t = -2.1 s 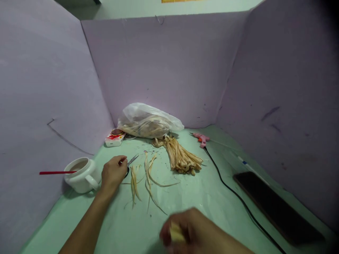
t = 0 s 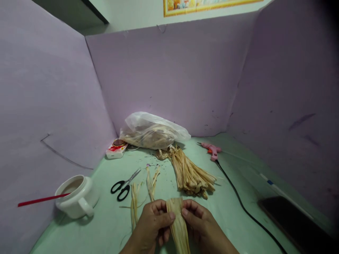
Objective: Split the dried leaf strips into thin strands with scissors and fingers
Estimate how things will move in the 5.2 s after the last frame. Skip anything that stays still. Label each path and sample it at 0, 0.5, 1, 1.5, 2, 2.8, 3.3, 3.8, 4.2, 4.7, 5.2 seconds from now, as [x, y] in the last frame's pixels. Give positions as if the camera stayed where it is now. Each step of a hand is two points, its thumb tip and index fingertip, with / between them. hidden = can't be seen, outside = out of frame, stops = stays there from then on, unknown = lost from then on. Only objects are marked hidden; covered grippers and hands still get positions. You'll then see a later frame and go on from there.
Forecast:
dried leaf strip: [179, 224] [178, 226] [181, 228] [183, 232] [181, 234] [177, 224] [179, 226] [183, 233] [186, 236] [187, 236] [191, 245]
left hand: [177, 211]/[174, 214] [170, 201]/[167, 215] [175, 207]/[172, 213] [166, 203]/[165, 206] [157, 200]/[157, 208] [175, 217]/[179, 213] [174, 211]/[168, 216] [177, 214]/[170, 222] [180, 215]/[173, 224] [177, 213]/[174, 220] [177, 214]/[178, 221]
right hand: [181, 209]/[182, 211] [182, 206]/[184, 209] [177, 214]/[179, 218] [175, 220]/[179, 217] [174, 232]/[175, 217] [176, 219]/[174, 224] [178, 218]/[174, 215] [177, 222]/[176, 220] [176, 218]/[178, 221] [178, 215]/[178, 216] [178, 216]/[181, 218]

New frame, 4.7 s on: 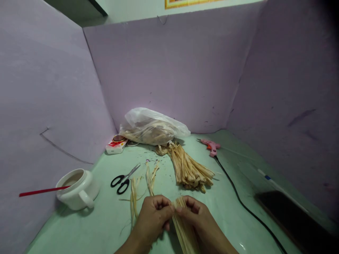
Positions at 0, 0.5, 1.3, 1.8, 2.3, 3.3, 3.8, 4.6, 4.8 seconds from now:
dried leaf strip: [184, 227] [188, 235] [190, 239] [183, 229] [200, 219] [181, 240] [184, 242] [182, 230] [185, 229]
left hand: [175, 205]/[173, 212] [176, 207]/[176, 213] [179, 207]/[177, 214] [170, 196]/[169, 203] unknown
right hand: [176, 208]/[176, 208] [176, 208]/[179, 210] [177, 205]/[182, 213] [185, 194]/[187, 201] [191, 186]/[193, 202] [174, 209]/[176, 211] [174, 210]/[177, 214] [185, 193]/[187, 203] [189, 189]/[191, 200]

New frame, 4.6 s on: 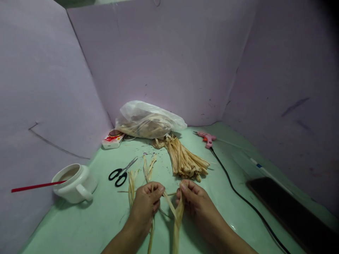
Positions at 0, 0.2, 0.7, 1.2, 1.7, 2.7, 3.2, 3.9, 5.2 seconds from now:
dried leaf strip: [177, 216] [180, 215] [192, 220] [176, 219] [176, 220] [173, 222] [173, 216] [191, 209] [178, 218]
left hand: [166, 186]/[162, 194] [151, 177]/[149, 184] [136, 173]/[136, 173] [171, 193]/[168, 199] [168, 188]/[172, 200] [173, 192]/[166, 204] [163, 183]/[159, 192] [149, 175]/[148, 182] [167, 186]/[163, 194]
right hand: [181, 183]/[183, 192] [185, 179]/[186, 189] [178, 185]/[176, 190] [173, 193]/[177, 199] [172, 194]/[178, 200] [173, 193]/[177, 200] [183, 182]/[185, 189] [178, 186]/[179, 191] [178, 188]/[181, 192]

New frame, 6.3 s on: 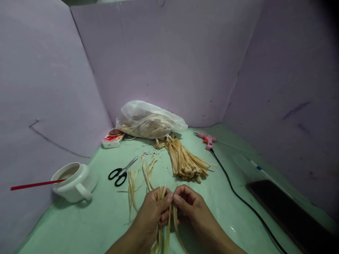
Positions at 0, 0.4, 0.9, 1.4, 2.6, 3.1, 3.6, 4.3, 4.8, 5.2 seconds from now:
black-handled scissors: [122, 172] [122, 172] [122, 172] [122, 172] [122, 172] [122, 172] [122, 172] [123, 169] [154, 176] [140, 169]
dried leaf strip: [169, 222] [164, 222] [114, 196] [136, 190] hidden hidden hidden hidden hidden hidden
dried leaf strip: hidden hidden hidden hidden hidden [179, 155] [193, 191] [194, 207] [204, 202] [207, 207]
tied bundle of dried leaves: [185, 159] [185, 159] [185, 159] [185, 159] [184, 150] [190, 152] stops
left hand: [173, 191]/[170, 201] [170, 191]/[169, 202] [121, 162]/[118, 170] unknown
right hand: [173, 195]/[176, 199] [173, 194]/[179, 199] [205, 167]/[207, 167] [173, 171]/[173, 175] [197, 170]/[189, 163] [203, 166]/[199, 161] [195, 171]/[187, 170] [181, 182]/[181, 183] [190, 172]/[192, 173] [190, 173]/[191, 174]

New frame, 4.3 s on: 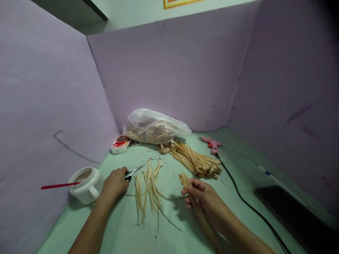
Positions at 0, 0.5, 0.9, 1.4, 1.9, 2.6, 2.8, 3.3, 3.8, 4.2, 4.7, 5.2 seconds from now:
black-handled scissors: [130, 174] [159, 180] [146, 174] [167, 192] [175, 202] [174, 202] [175, 203] [176, 201] [157, 179] [160, 175] [162, 172] [162, 172]
dried leaf strip: [198, 210] [208, 206] [211, 210] [214, 214] [186, 187] [185, 186] [185, 187] [190, 187] [219, 209] [226, 215] [225, 217] [204, 212]
bunch of thin leaf strands: [149, 191] [149, 191] [146, 183] [136, 179] stops
left hand: [125, 182]/[128, 175] [155, 188]/[156, 171] [149, 184]/[149, 171] [171, 200]/[170, 184] [173, 214]/[185, 200] [170, 213]/[182, 208] [171, 213]/[181, 211] [171, 218]/[182, 221] [153, 187]/[156, 177] [154, 181]/[159, 174] [194, 202]/[189, 183] [161, 219]/[157, 228]
right hand: [184, 185]/[185, 187] [194, 176]/[196, 177] [193, 177]/[195, 178] [192, 175]/[193, 185] [185, 185]/[185, 195] [185, 187]/[183, 196] [184, 188]/[183, 198] [187, 188]/[189, 201] [195, 178]/[196, 183] [196, 180]/[198, 182] [195, 181]/[196, 183] [187, 185]/[184, 183]

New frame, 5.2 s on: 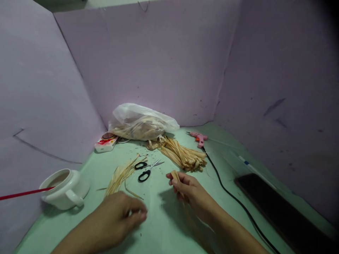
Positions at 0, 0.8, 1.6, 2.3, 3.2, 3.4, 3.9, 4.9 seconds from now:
dried leaf strip: [186, 206] [167, 213] [166, 212] [168, 218] [169, 220] [170, 221] [178, 215] [166, 222]
left hand: [143, 219]/[139, 228] [163, 186]/[160, 194] [168, 188]/[165, 191] [167, 188]/[165, 197] [168, 192]/[164, 199] [167, 193]/[164, 201] [164, 183]/[162, 193] [171, 196]/[168, 193]
right hand: [171, 181]/[168, 178] [163, 191]/[163, 188] [166, 186]/[171, 189] [164, 192]/[168, 191] [164, 192]/[167, 193] [164, 192]/[169, 196] [169, 180]/[173, 186] [161, 196]/[166, 193]

